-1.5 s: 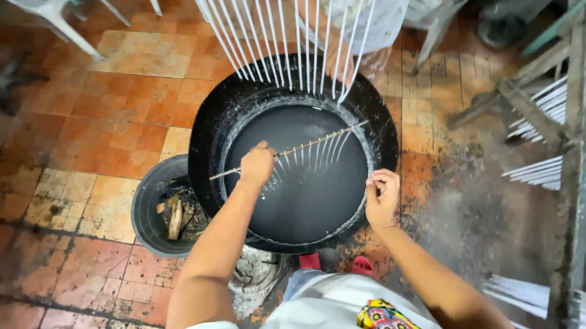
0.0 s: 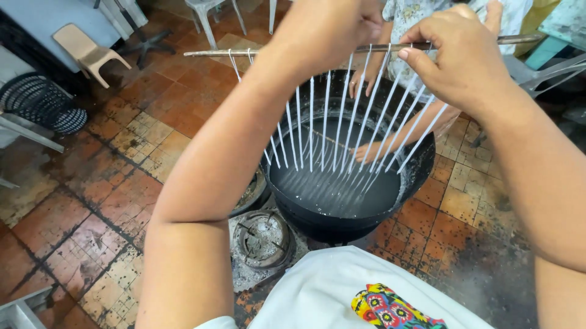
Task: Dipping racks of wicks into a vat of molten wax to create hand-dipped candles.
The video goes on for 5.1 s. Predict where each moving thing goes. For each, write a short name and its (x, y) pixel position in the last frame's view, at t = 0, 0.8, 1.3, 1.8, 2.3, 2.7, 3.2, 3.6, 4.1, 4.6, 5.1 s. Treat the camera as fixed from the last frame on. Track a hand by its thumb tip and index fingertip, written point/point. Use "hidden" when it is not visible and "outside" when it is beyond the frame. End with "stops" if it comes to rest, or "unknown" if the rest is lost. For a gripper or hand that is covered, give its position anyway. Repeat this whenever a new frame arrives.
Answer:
wooden rod with hanging white wicks: (348, 96) (350, 99) (350, 102) (348, 136) (333, 171) (332, 162) (327, 165) (334, 161) (343, 127) (345, 95) (343, 81)
left hand: (368, 30)/(363, 42) (294, 46)/(298, 41) (313, 66)/(306, 60) (323, 116)/(318, 115) (318, 159)/(317, 155) (320, 157)/(320, 158) (316, 162)/(318, 160) (321, 158)/(320, 158) (321, 109)/(319, 105) (312, 56)/(304, 53) (306, 41)/(303, 38)
right hand: (401, 51)/(407, 50) (407, 47)/(411, 47) (406, 57)/(410, 52) (395, 112)/(404, 81) (404, 208)/(408, 205) (378, 257)/(380, 251) (385, 253)/(385, 250) (393, 232)/(392, 226) (432, 138)/(433, 134) (422, 63)/(429, 60) (366, 175)/(361, 171)

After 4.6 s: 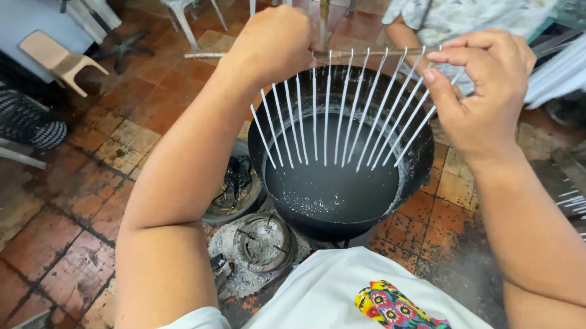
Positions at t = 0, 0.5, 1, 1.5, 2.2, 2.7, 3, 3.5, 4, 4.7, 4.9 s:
wooden rod with hanging white wicks: (343, 101) (339, 84) (334, 147) (326, 158) (327, 158) (336, 118) (343, 116) (342, 116) (350, 115) (370, 130) (398, 157)
left hand: (304, 59)/(295, 57) (296, 44)/(293, 42) (307, 138)/(308, 132) (313, 155)/(312, 152) (314, 152)/(313, 153) (315, 98)/(317, 97) (319, 84)/(316, 85) (320, 82)/(317, 51) (260, 82)/(263, 68) (311, 88)/(315, 72) (337, 104)/(340, 99)
right hand: (427, 65)/(433, 61) (367, 176)/(362, 173) (349, 197)/(351, 199) (347, 198)/(350, 202) (354, 191)/(354, 192) (411, 107)/(411, 102) (383, 81)/(383, 68) (382, 80)/(385, 80) (392, 84)/(393, 82) (432, 109)/(437, 102) (468, 134)/(475, 125)

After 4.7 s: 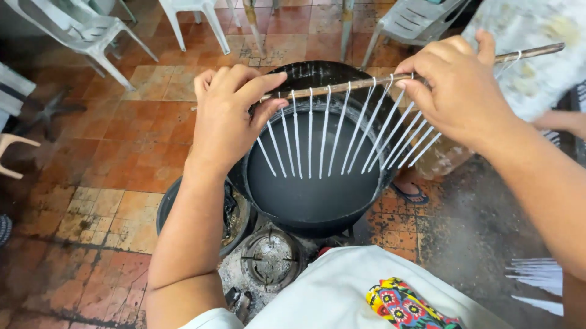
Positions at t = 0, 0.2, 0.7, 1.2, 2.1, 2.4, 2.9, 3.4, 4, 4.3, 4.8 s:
wooden rod with hanging white wicks: (353, 121) (388, 136) (549, 245) outside outside outside outside outside outside outside outside
left hand: (285, 98)/(283, 81) (319, 107)/(321, 101) (389, 199)/(403, 167) outside outside outside outside outside outside/(585, 313) outside/(582, 323) outside/(582, 319)
right hand: (402, 82)/(403, 74) (445, 96)/(448, 85) outside outside unknown

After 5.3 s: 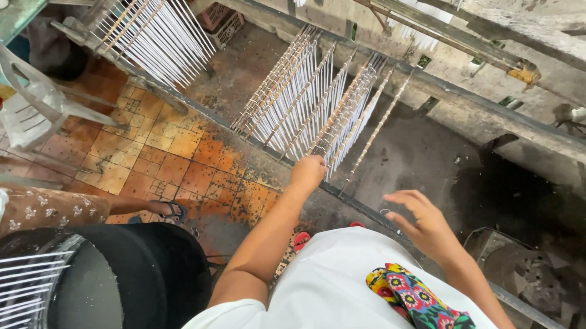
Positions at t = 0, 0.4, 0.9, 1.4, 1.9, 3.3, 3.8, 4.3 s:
wooden rod with hanging white wicks: (357, 123) (359, 123) (369, 120) (371, 109) outside outside outside outside
left hand: (325, 169)/(322, 166) (327, 171)/(324, 172) (326, 167)/(323, 170) (262, 159)/(257, 155) outside outside (121, 322)/(124, 322) outside
right hand: (389, 215)/(386, 198) (393, 229)/(383, 215) (415, 222)/(403, 208) (358, 253)/(343, 249) (260, 262)/(257, 258) outside unknown

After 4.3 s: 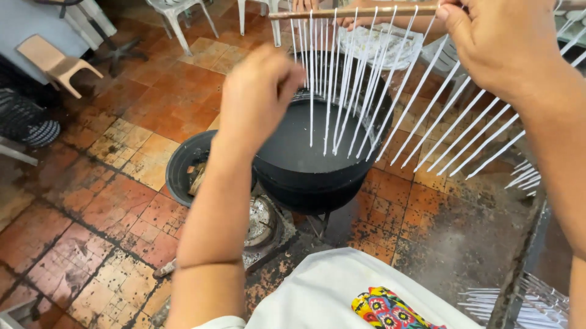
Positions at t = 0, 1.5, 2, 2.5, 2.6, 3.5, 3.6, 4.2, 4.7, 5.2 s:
wooden rod with hanging white wicks: (423, 73) (344, 44) (329, 40) (324, 73) (322, 79) (310, 142) (309, 140) (310, 145) (307, 145) (309, 119)
left hand: (295, 78)/(293, 90) outside/(296, 8) (287, 1)/(290, 6) (295, 50)/(294, 53) (295, 61)/(294, 63) (299, 134)/(298, 136) (299, 131)/(298, 135) (301, 143)/(301, 145) (301, 143)/(301, 145) (294, 111)/(294, 111)

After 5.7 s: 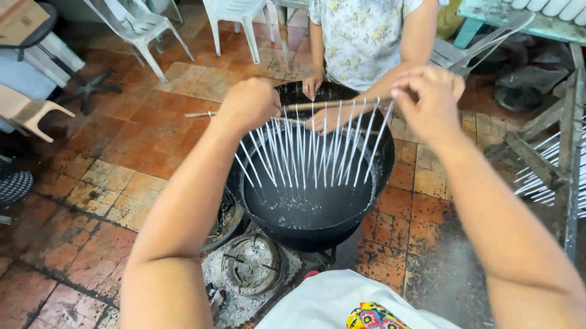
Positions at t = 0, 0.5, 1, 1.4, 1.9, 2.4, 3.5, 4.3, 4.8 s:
wooden rod with hanging white wicks: (307, 140) (309, 125) (309, 126) (311, 126) (308, 132) (305, 134) (303, 182) (309, 151) (308, 109)
left hand: (278, 115)/(276, 112) (248, 84)/(261, 99) (255, 86)/(257, 95) (259, 89)/(260, 90) (255, 94)/(259, 100) (268, 104)/(267, 106) (292, 179)/(293, 181) (290, 143)/(288, 142) (285, 84)/(279, 78)
right hand: (392, 93)/(392, 90) (407, 52)/(407, 57) (408, 66)/(406, 68) (388, 71)/(384, 59) (381, 78)/(381, 63) (387, 145)/(385, 142) (327, 212)/(331, 216) (327, 208)/(332, 211) (328, 201)/(329, 207)

